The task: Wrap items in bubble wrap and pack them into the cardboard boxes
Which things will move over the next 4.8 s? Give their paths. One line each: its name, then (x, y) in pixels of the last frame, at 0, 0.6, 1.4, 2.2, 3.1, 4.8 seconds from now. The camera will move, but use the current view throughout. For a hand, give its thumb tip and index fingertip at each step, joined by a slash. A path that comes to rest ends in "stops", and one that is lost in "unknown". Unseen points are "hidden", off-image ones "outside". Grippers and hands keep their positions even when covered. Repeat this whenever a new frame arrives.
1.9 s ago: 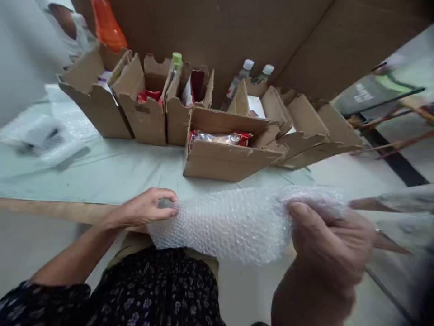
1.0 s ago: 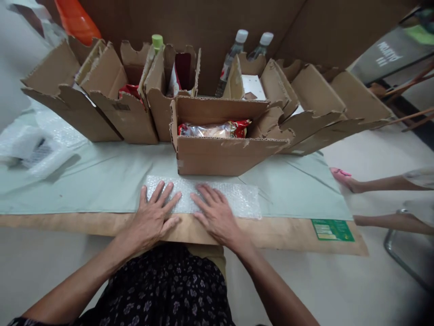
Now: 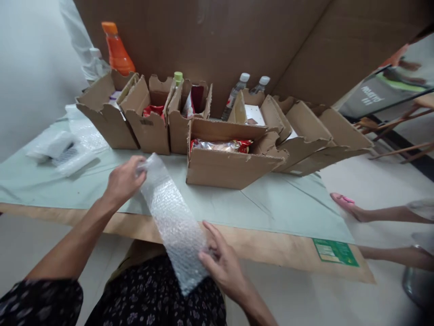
clear bubble wrap strip: (174, 222) (161, 200) (160, 204) (161, 202) (180, 219) hidden
left hand: (145, 171)/(145, 161) (150, 219)/(154, 200) (149, 226)/(156, 217) (150, 207)/(153, 199) (177, 220)/(176, 212) (183, 196)/(181, 173)
right hand: (204, 250)/(204, 221) (186, 208)/(184, 194) (167, 221)/(160, 215) (168, 223)/(165, 210) (193, 226)/(195, 217) (253, 231)/(243, 236)

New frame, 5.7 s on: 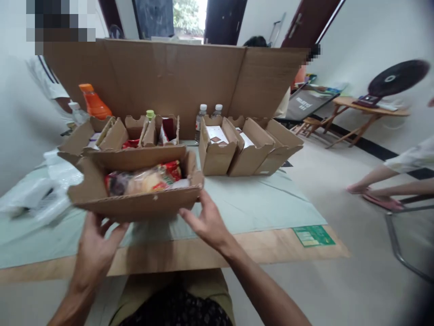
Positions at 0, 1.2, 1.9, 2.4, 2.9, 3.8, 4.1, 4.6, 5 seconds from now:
clear bubble wrap strip: (54, 206) (54, 206) (54, 206) (54, 206) (54, 206) (54, 206) (54, 206) (59, 202) (132, 219)
cardboard box with clear and red snack bag: (139, 187) (212, 183) (194, 160) (189, 133) stops
cardboard box with white and maroon pouch: (165, 134) (165, 134) (165, 134) (165, 134) (161, 148) (198, 220) (200, 176) (200, 172) (200, 172)
left hand: (129, 222)/(114, 207) (212, 230)/(198, 198) (182, 186)/(177, 172) (193, 202)/(188, 178) unknown
right hand: (186, 216)/(189, 190) (223, 214)/(223, 202) (207, 202)/(212, 185) (197, 190)/(198, 173) (166, 153)/(165, 144) (225, 256)/(227, 226) (218, 198)/(221, 190) (221, 211)/(222, 207) (199, 224)/(196, 217)

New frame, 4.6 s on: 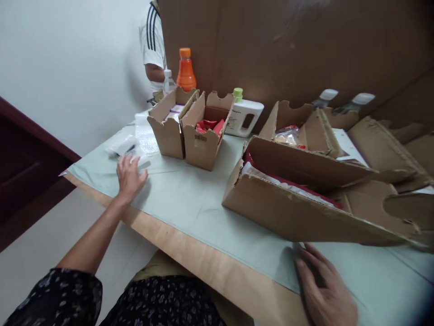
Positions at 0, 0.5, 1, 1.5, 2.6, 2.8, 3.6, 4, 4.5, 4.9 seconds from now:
clear bubble wrap strip: (138, 163) (189, 211) (217, 236) (225, 240) (231, 240) (232, 246) (222, 241) (224, 260) (210, 263) (202, 255)
left hand: (146, 171)/(145, 162) (196, 225)/(193, 206) (195, 226)/(189, 200) (190, 225)/(189, 201) (208, 231)/(216, 229) unknown
right hand: (299, 260)/(296, 250) (265, 264)/(262, 250) (232, 266)/(231, 248) (263, 268)/(259, 256) (247, 268)/(241, 252) (253, 274)/(248, 256) (255, 241)/(257, 239) (267, 270)/(272, 256) (233, 298)/(241, 260) (208, 293)/(200, 275)

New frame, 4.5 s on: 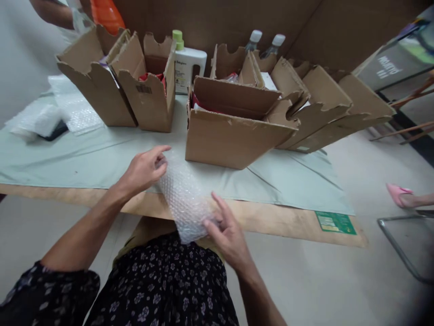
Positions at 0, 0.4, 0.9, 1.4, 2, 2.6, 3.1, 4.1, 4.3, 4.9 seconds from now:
clear bubble wrap strip: (183, 199) (175, 196) (174, 182) (170, 187) (171, 188) (176, 198) (179, 205) (180, 194) (183, 199) (306, 107)
left hand: (167, 165)/(172, 150) (166, 218)/(174, 192) (162, 197)/(165, 179) (160, 196)/(166, 188) (161, 187)/(164, 178) (164, 195)/(169, 190) (167, 201)/(171, 197) (179, 204)/(175, 182) (183, 202)/(182, 188) (214, 131)/(225, 104)
right hand: (206, 217)/(209, 192) (186, 221)/(179, 215) (186, 216)/(177, 204) (186, 197)/(180, 189) (180, 191)/(181, 179) (186, 200)/(185, 197) (189, 204)/(186, 198) (200, 203)/(197, 205) (196, 208)/(195, 207) (307, 142)/(314, 132)

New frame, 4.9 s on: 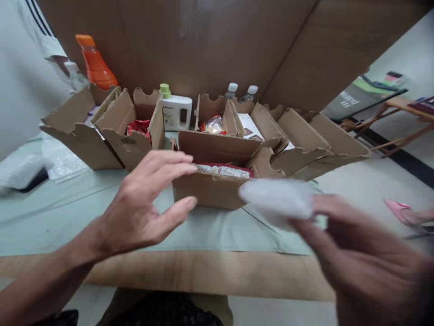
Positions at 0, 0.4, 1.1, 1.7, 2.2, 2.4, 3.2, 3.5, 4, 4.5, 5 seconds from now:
clear bubble wrap strip: (278, 201) (214, 152) (189, 126) stops
cardboard box with white and maroon pouch: (222, 174) (225, 173) (223, 174) (149, 206) (217, 234) (181, 199) (192, 181) (180, 164) (180, 140) (173, 132) (173, 132)
left hand: (190, 200)/(199, 174) (219, 179)/(214, 167) (181, 184)/(168, 148) (124, 233)/(111, 208) (168, 240)/(163, 202) (149, 191)/(138, 159) unknown
right hand: (290, 211)/(295, 205) (231, 149)/(230, 151) (303, 183)/(302, 174) (201, 237)/(205, 204) (233, 277)/(245, 251) (204, 265)/(215, 233) (203, 218)/(209, 211) (199, 196)/(197, 187) (198, 201)/(194, 185) (191, 197)/(183, 192) (198, 167)/(197, 155)

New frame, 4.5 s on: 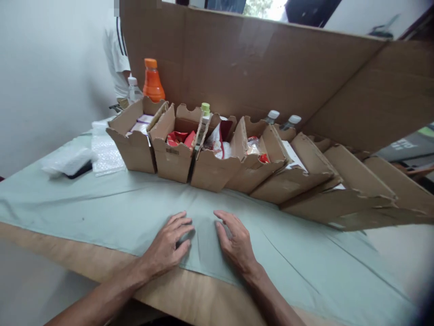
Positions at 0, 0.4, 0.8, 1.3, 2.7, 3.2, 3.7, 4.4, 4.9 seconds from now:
clear bubble wrap strip: (69, 160) (69, 160) (69, 160) (69, 160) (69, 160) (76, 152) (110, 210) (203, 279) (228, 268)
cardboard box with red packets: (176, 145) (176, 145) (176, 145) (176, 145) (270, 203) (266, 206) stops
left hand: (185, 238)/(196, 229) (185, 242)/(196, 235) (176, 220)/(184, 216) (171, 214)/(178, 210) (196, 210)/(192, 188) (87, 165)/(76, 151) (84, 215)/(117, 207) (188, 280)/(172, 228) (173, 254)/(169, 221)
right hand: (220, 219)/(212, 211) (234, 189)/(233, 176) (265, 167)/(263, 166) (216, 157)/(210, 151) (291, 243)/(290, 225) unknown

